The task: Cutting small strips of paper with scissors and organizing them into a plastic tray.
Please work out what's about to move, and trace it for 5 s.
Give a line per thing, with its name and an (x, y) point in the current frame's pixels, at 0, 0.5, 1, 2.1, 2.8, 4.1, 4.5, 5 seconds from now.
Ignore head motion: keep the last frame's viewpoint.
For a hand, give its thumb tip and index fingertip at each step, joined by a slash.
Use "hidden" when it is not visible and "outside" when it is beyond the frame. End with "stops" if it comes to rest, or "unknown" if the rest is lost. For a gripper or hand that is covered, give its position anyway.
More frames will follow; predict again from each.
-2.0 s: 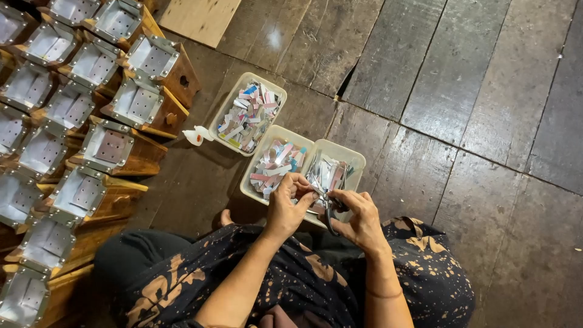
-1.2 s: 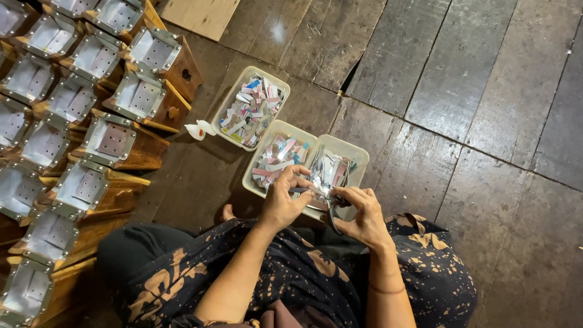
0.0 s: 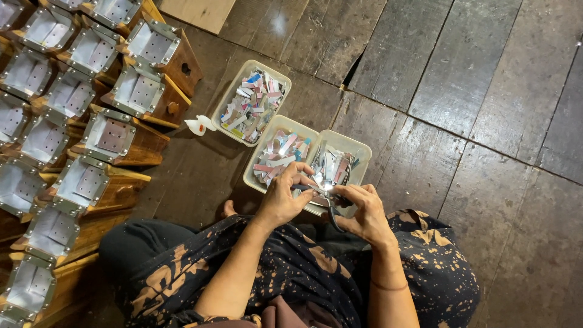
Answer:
black-handled scissors: (329, 200) (336, 196) (332, 196) (335, 194) (330, 198) (359, 181) (356, 179) (345, 184)
left hand: (315, 194)/(312, 175) (310, 176)/(302, 170) (318, 187)/(314, 170) (322, 187)/(312, 172) (313, 193)/(310, 174) (327, 177)/(336, 173) (322, 178)/(331, 167) (323, 181)/(321, 173)
right hand: (332, 218)/(331, 193) (327, 212)/(336, 192) (326, 213)/(334, 188) (337, 208)/(338, 187) (332, 217)/(332, 191) (346, 188)/(361, 172) (342, 187)/(358, 171) (337, 198)/(347, 177)

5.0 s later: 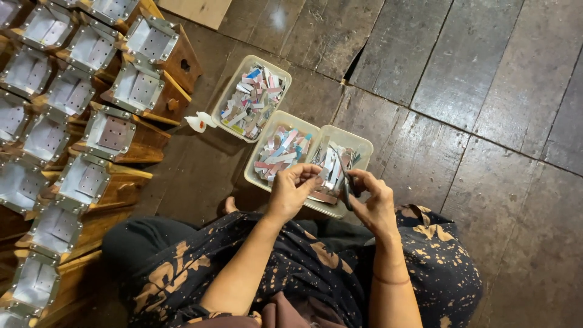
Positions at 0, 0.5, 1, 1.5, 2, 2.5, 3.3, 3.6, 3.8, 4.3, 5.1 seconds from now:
black-handled scissors: (345, 179) (337, 189) (335, 189) (335, 189) (339, 188) (333, 192) (332, 193) (337, 188) (337, 188) (336, 190) (332, 191)
small paper strip: (322, 175) (327, 179) (326, 180) (326, 181) (326, 177) (311, 181) (311, 181) (305, 168) (308, 169) (317, 173) (320, 179)
left hand: (323, 177)/(321, 169) (328, 180)/(328, 171) (325, 179)/(326, 170) (326, 179)/(326, 171) (323, 179)/(325, 162) (311, 186)/(316, 165) (311, 188)/(315, 168) (312, 171)/(304, 158) (308, 169)/(302, 162) (319, 176)/(317, 166) (319, 185)/(312, 173)
right hand: (337, 194)/(347, 173) (331, 201)/(339, 178) (330, 200)/(339, 178) (328, 202)/(338, 181) (330, 201)/(341, 181) (332, 209)/(334, 184) (335, 211)/(333, 186) (328, 207)/(336, 183) (327, 204)/(336, 184) (329, 204)/(337, 182) (331, 209)/(335, 184)

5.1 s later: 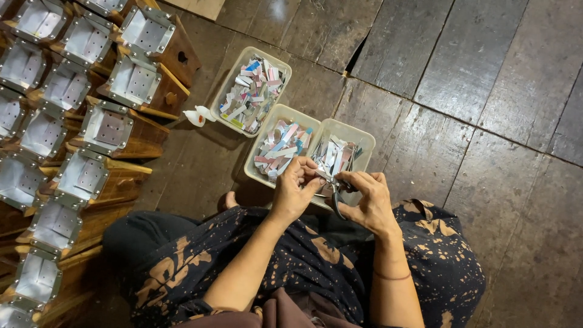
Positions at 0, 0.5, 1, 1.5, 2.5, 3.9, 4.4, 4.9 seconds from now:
black-handled scissors: (333, 187) (333, 187) (338, 183) (332, 189) (331, 190) (357, 171) (354, 173) (347, 176)
left hand: (320, 181)/(313, 168) (322, 181)/(313, 168) (322, 178)/(312, 163) (316, 184)/(313, 163) (315, 186)/(314, 166) (329, 167)/(339, 158) (324, 170)/(321, 153) (329, 170)/(317, 160)
right hand: (332, 205)/(337, 179) (332, 205)/(336, 181) (338, 200)/(340, 176) (334, 208)/(334, 182) (334, 210)/(333, 184) (345, 181)/(359, 163) (341, 184)/(354, 167) (339, 190)/(349, 170)

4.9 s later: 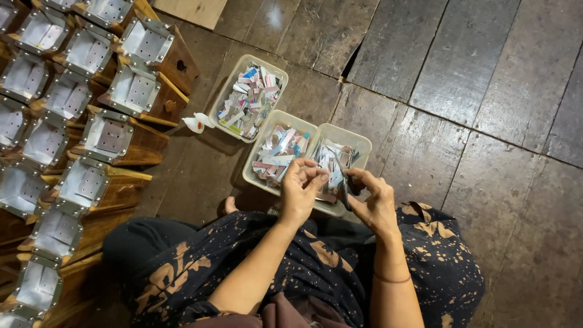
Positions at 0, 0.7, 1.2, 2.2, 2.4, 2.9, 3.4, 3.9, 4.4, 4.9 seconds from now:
black-handled scissors: (344, 179) (333, 189) (334, 189) (332, 192) (332, 193) (331, 195) (322, 212) (310, 216) (328, 190) (326, 189)
small paper strip: (323, 173) (320, 175) (321, 174) (313, 182) (311, 182) (311, 184) (305, 194) (281, 198) (305, 173) (313, 175)
left hand: (327, 174)/(314, 164) (321, 175)/(308, 167) (323, 176)/(309, 164) (317, 184)/(310, 165) (314, 186)/(312, 166) (313, 190)/(312, 169) (305, 206)/(305, 186) (285, 202)/(277, 196) (308, 176)/(307, 165) (313, 182)/(305, 166)
right hand: (337, 193)/(346, 174) (331, 204)/(336, 179) (333, 206)/(337, 181) (331, 209)/(335, 184) (334, 211)/(334, 185) (335, 213)/(332, 187) (322, 231)/(322, 203) (302, 230)/(308, 215) (323, 206)/(330, 183) (328, 205)/(328, 180)

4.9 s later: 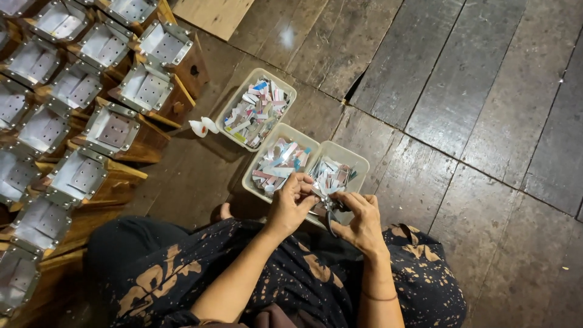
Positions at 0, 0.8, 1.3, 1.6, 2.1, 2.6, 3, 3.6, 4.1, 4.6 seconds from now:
black-handled scissors: (328, 207) (329, 206) (329, 206) (329, 207) (337, 201) (328, 208) (326, 210) (326, 211) (353, 197) (357, 193)
left hand: (316, 199)/(310, 184) (318, 199)/(309, 184) (317, 200)/(308, 185) (318, 200)/(310, 184) (321, 196)/(316, 188) (311, 204)/(311, 185) (309, 205)/(312, 184) (309, 206)/(312, 186) (291, 181)/(297, 171) (321, 185)/(327, 175)
right hand: (329, 222)/(331, 199) (330, 220)/(332, 200) (331, 225)/(331, 200) (330, 223)/(331, 199) (330, 217)/(336, 197) (328, 227)/(328, 203) (329, 229)/(327, 205) (329, 230)/(327, 206) (341, 205)/(348, 192) (343, 200)/(359, 186)

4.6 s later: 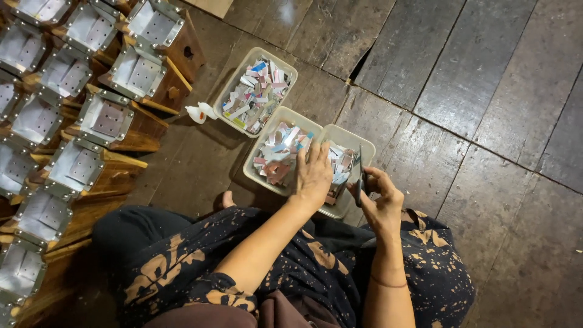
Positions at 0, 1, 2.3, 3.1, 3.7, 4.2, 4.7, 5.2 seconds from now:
black-handled scissors: (360, 177) (334, 189) (339, 186) (329, 194) (329, 195) (337, 189) (338, 188) (331, 191)
small paper strip: hidden (323, 174) (321, 177) (311, 182) (311, 183) (305, 169) (315, 168) (320, 178)
left hand: (323, 169)/(329, 158) (321, 178)/(317, 163) (320, 178)/(311, 163) (312, 188)/(314, 166) (312, 191)/(314, 168) (314, 171)/(309, 164) (315, 171)/(315, 160) (317, 186)/(316, 161)
right hand: (346, 184)/(363, 169) (332, 206)/(336, 182) (332, 200)/(340, 179) (332, 213)/(331, 188) (333, 213)/(330, 189) (328, 206)/(337, 186) (333, 205)/(337, 181) (329, 205)/(333, 183)

